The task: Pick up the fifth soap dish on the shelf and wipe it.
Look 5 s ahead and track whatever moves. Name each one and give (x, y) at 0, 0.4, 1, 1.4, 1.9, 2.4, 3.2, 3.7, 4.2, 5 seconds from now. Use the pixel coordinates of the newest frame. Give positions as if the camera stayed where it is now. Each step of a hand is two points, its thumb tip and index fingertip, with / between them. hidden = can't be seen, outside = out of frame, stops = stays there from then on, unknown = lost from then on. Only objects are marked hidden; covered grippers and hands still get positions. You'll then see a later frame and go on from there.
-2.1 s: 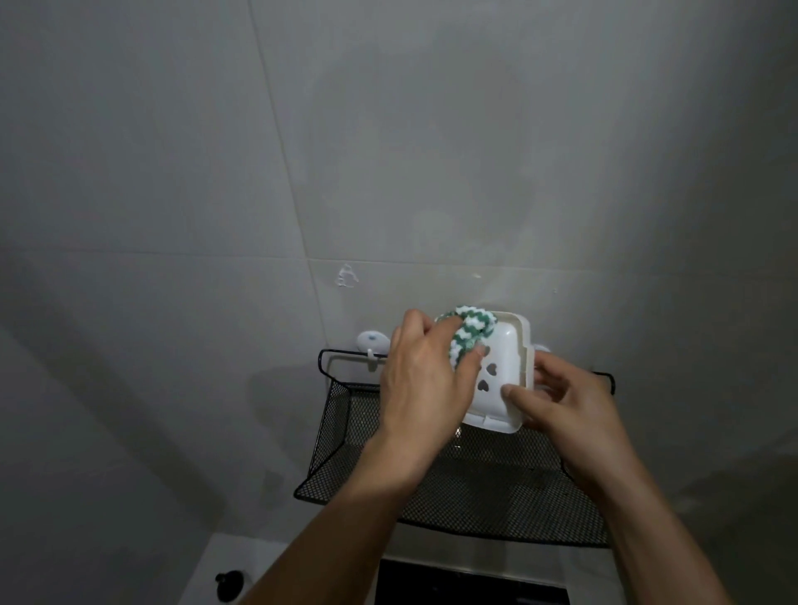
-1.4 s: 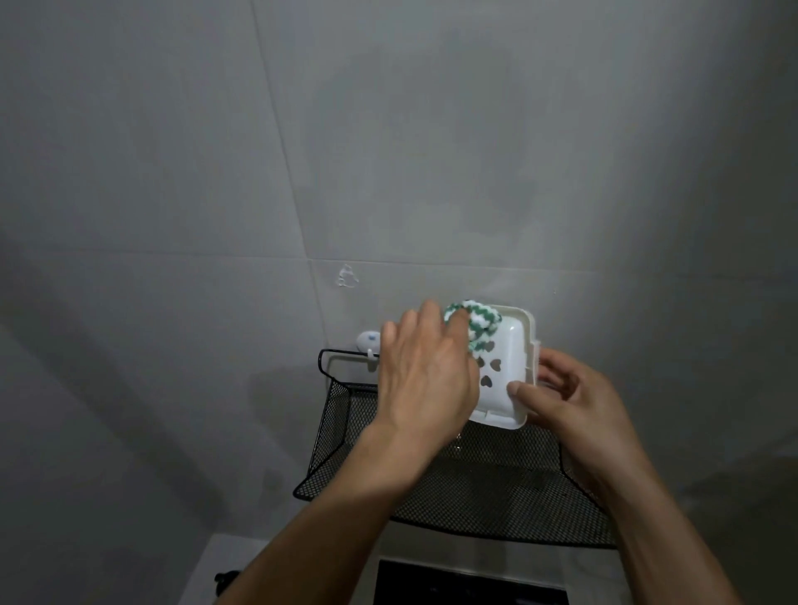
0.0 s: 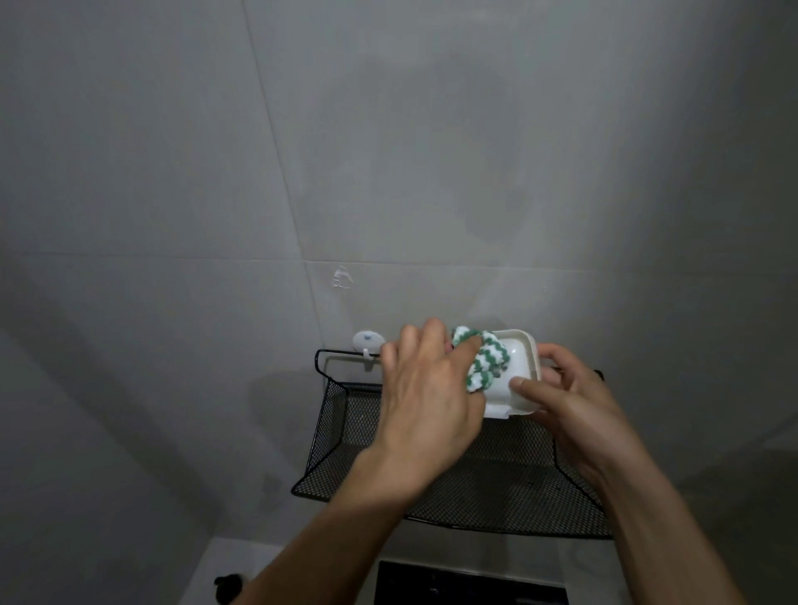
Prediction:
white soap dish with clear hinged lid: (509, 377) (518, 380) (492, 360) (491, 393) (499, 374) (505, 358) (511, 371) (524, 391) (510, 378) (469, 370)
green and white zigzag cloth: (483, 355) (508, 347) (457, 329) (497, 342) (471, 345) (470, 381) (463, 402) (430, 425) (435, 461) (407, 449)
left hand: (475, 380)/(480, 331) (493, 367)/(508, 329) (449, 361)/(466, 307) (495, 370)/(510, 331) (446, 356)/(468, 326) (469, 391)/(479, 389) (443, 404)/(469, 394) (411, 423)/(430, 411) (429, 459)/(437, 443) (434, 379)/(427, 336)
right hand: (510, 386)/(511, 356) (512, 389)/(519, 356) (500, 391)/(518, 343) (499, 402)/(498, 371) (508, 388)/(516, 361) (517, 371)/(525, 344) (522, 385)/(531, 358) (537, 403)/(548, 372) (518, 399)/(524, 358) (504, 397)/(505, 354)

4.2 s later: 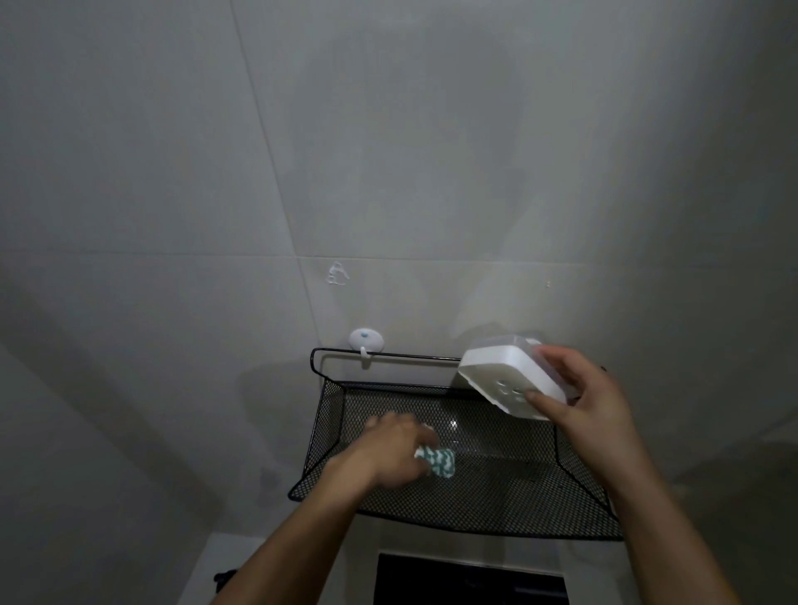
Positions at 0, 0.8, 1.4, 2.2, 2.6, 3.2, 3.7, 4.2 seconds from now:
white soap dish with clear hinged lid: (512, 375) (471, 368) (471, 367) (462, 364) (477, 377) (518, 369) (492, 350) (488, 356)
green and white zigzag cloth: (435, 460) (408, 450) (408, 450) (408, 450) (408, 450) (423, 457) (447, 337) (457, 342)
left hand: (429, 457)/(437, 441) (435, 378)/(427, 333) (434, 369)/(425, 330) (416, 362)/(416, 344) (417, 358)/(423, 351) (405, 448)/(423, 439) (441, 345)/(432, 334) (458, 348)/(456, 345)
right hand: (521, 396)/(528, 355) (508, 396)/(507, 350) (509, 408)/(511, 347) (506, 422)/(508, 354) (520, 405)/(500, 389) (557, 397)/(539, 377) (524, 374)/(507, 354) (508, 377)/(494, 355)

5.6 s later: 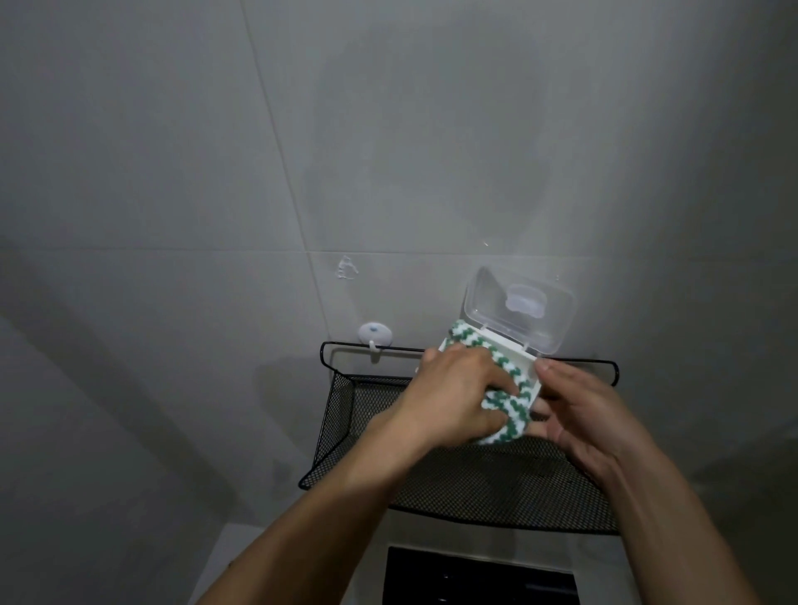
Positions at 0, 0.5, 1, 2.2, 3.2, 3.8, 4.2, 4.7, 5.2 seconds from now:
white soap dish with clear hinged lid: (509, 353) (508, 357) (517, 352) (511, 372) (487, 395) (471, 379) (463, 337) (480, 341) (502, 344)
green and white zigzag cloth: (497, 385) (459, 361) (499, 391) (442, 431) (400, 451) (400, 451) (400, 451) (400, 451) (418, 446)
left hand: (509, 410)/(522, 381) (464, 390)/(478, 380) (517, 422)/(530, 401) (449, 403)/(457, 397) (457, 351)/(451, 314) (391, 356)/(391, 367) (398, 384)/(408, 384) (424, 398)/(443, 403) (407, 455)/(416, 411)
right hand: (531, 363)/(506, 363) (534, 367)/(514, 366) (537, 372)/(512, 361) (539, 388)/(523, 383) (508, 384)/(505, 386) (540, 361)/(520, 354) (536, 367)/(506, 362) (514, 371)/(490, 370) (537, 378)/(511, 371)

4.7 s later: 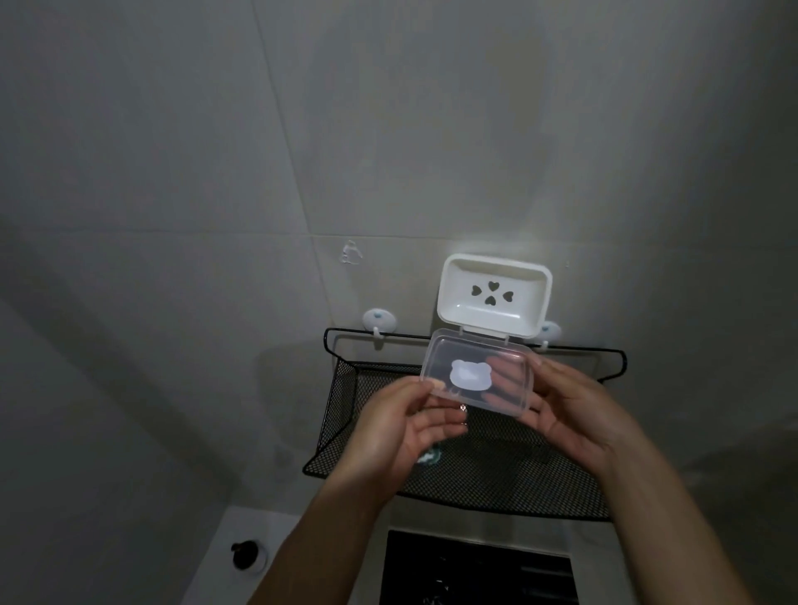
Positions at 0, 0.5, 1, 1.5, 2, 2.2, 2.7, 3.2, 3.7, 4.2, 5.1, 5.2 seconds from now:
white soap dish with clear hinged lid: (486, 328) (509, 332) (518, 328) (503, 318) (503, 313) (504, 308) (518, 316) (521, 322) (511, 325) (514, 336) (508, 321) (504, 321)
green and white zigzag cloth: (428, 455) (421, 433) (404, 371) (482, 353) (511, 357) (517, 360) (533, 382) (513, 394) (509, 395) (479, 348) (482, 328) (479, 332)
left hand: (429, 385)/(448, 390) (410, 441)/(419, 398) (400, 374)/(396, 358) (481, 356)/(475, 331) (496, 368)/(513, 332) (487, 377)/(527, 341) (535, 404)/(546, 374) (506, 398)/(521, 399) (504, 396)/(523, 402) (484, 377)/(491, 375) (477, 341)/(473, 344) (473, 340)/(467, 343)
right hand: (521, 359)/(496, 358) (544, 367)/(518, 359) (555, 361)/(528, 356) (534, 355)/(508, 349) (528, 355)/(503, 346) (533, 350)/(508, 341) (542, 365)/(523, 355) (548, 364)/(523, 352) (541, 367)/(520, 357) (545, 375)/(523, 364) (545, 360)/(526, 351) (541, 358)/(523, 348)

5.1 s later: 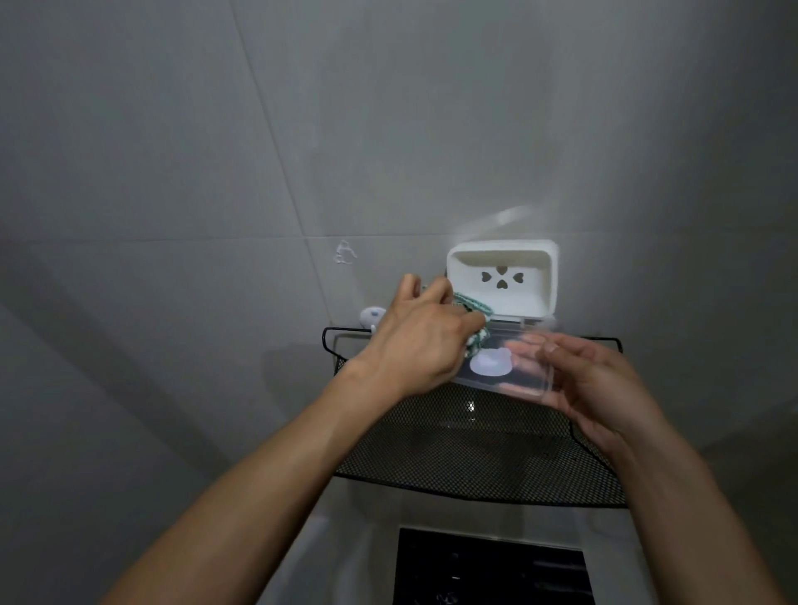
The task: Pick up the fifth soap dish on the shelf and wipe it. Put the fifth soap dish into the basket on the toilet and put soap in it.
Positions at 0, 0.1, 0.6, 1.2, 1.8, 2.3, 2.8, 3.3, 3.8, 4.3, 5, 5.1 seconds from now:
white soap dish with clear hinged lid: (501, 313) (497, 314) (494, 315) (510, 315) (540, 314) (520, 316) (479, 336) (443, 407) (409, 347) (285, 378) outside outside
green and white zigzag cloth: (471, 319) (468, 323) (459, 370) (459, 359) (416, 411) (326, 423) (326, 423) (326, 423) (326, 423) (326, 423) hidden hidden
left hand: (469, 334)/(466, 337) (466, 332)/(460, 336) (458, 374)/(456, 371) (454, 359)/(475, 372) (422, 400)/(433, 390) (470, 407)/(468, 391) (408, 337)/(419, 341) (415, 330)/(419, 345) (357, 381)/(336, 313) (241, 450)/(216, 377) outside outside
right hand: (539, 350)/(520, 342) (535, 348)/(517, 339) (531, 350)/(513, 343) (541, 351)/(524, 342) (572, 349)/(551, 341) (549, 357)/(531, 345) (520, 371)/(510, 357) (487, 403)/(475, 386) (453, 370)/(446, 338) (335, 382)/(315, 326) outside outside

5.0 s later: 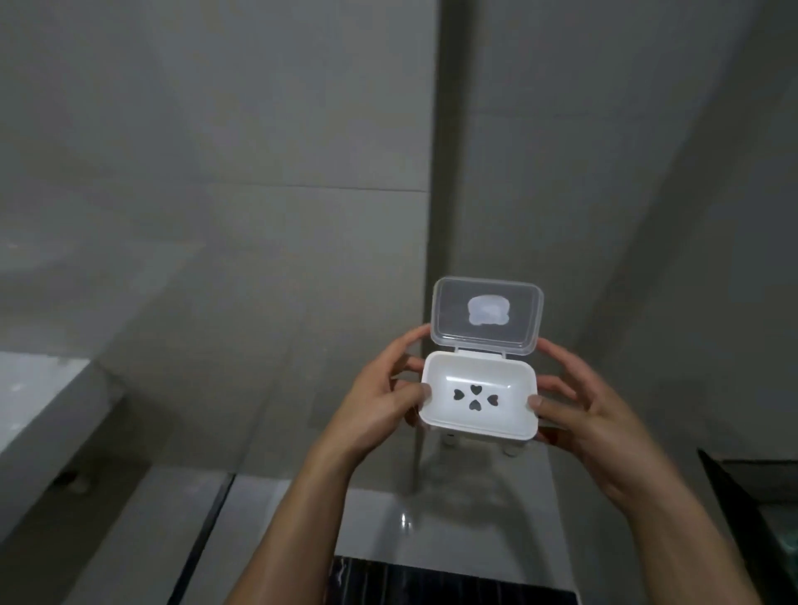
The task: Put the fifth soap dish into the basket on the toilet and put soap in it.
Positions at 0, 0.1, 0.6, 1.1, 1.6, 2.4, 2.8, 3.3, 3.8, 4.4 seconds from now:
white soap dish with clear hinged lid: (481, 368) (429, 366) (111, 407) outside outside outside outside outside outside outside
left hand: (422, 397)/(434, 331) (370, 401)/(380, 332) (33, 464)/(47, 384) outside outside outside outside unknown
right hand: (529, 403)/(528, 342) (476, 399)/(474, 337) (182, 421)/(153, 362) outside outside outside outside outside outside outside

